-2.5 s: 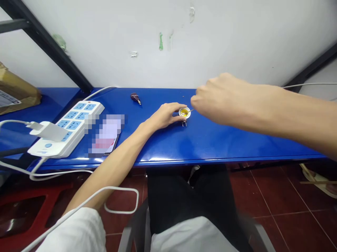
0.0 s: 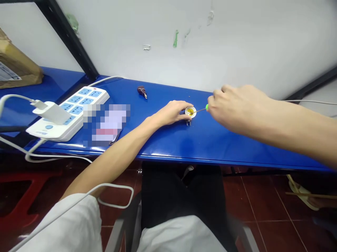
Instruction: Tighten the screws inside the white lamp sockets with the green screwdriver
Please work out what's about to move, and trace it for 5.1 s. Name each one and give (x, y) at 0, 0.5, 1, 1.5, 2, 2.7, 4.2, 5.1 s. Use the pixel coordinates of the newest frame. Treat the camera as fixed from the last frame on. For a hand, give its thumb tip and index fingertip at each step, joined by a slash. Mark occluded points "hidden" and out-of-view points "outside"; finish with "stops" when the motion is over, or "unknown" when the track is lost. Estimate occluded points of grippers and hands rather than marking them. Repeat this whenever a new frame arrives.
right hand: (227, 111)/(218, 115) (224, 114)/(221, 119) (227, 109)/(217, 109) (237, 105)/(220, 109) (236, 103)/(223, 108) (233, 100)/(225, 107) (230, 93)/(221, 97) unknown

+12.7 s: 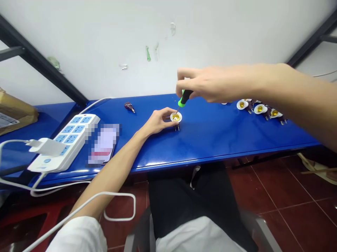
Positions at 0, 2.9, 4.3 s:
right hand: (192, 96)/(186, 98) (175, 94)/(178, 94) (168, 91)/(176, 95)

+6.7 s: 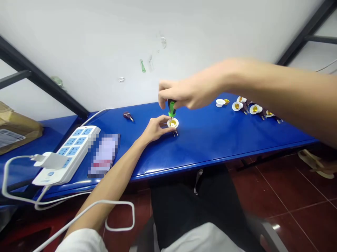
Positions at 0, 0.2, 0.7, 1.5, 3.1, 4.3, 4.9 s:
green and black screwdriver: (172, 111) (170, 109) (170, 110) (171, 108) (168, 110) (165, 112) (164, 109)
right hand: (179, 110)/(171, 112) (172, 102)/(172, 107) (178, 109)/(168, 113) (186, 102)/(172, 110) (170, 106)/(168, 109) (176, 107)/(166, 113) (160, 110)/(165, 101)

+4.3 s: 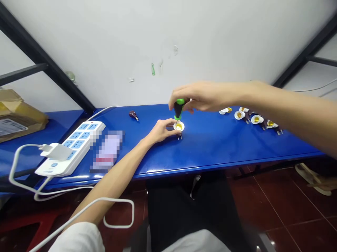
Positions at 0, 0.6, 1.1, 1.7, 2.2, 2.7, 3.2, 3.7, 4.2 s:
green and black screwdriver: (178, 113) (176, 110) (176, 112) (222, 92) (197, 123) (188, 137) (188, 137) (191, 134) (194, 129)
white lamp socket with brown plug: (179, 129) (179, 129) (180, 129) (179, 127) (176, 121) (178, 122) (206, 107) (210, 107) (210, 107)
left hand: (183, 133)/(180, 125) (182, 133)/(181, 124) (183, 134)/(182, 124) (182, 131)/(181, 121) (179, 124)/(176, 115) (182, 128)/(179, 115) (185, 138)/(185, 131) (183, 130)/(183, 131) (188, 118)/(189, 120)
right hand: (185, 110)/(175, 114) (169, 111)/(174, 103) (168, 96)/(177, 100) (234, 88)/(228, 94) (200, 127)/(199, 122) (177, 131)/(175, 114) (206, 113)/(203, 104) (256, 103)/(255, 98) (253, 110)/(250, 107)

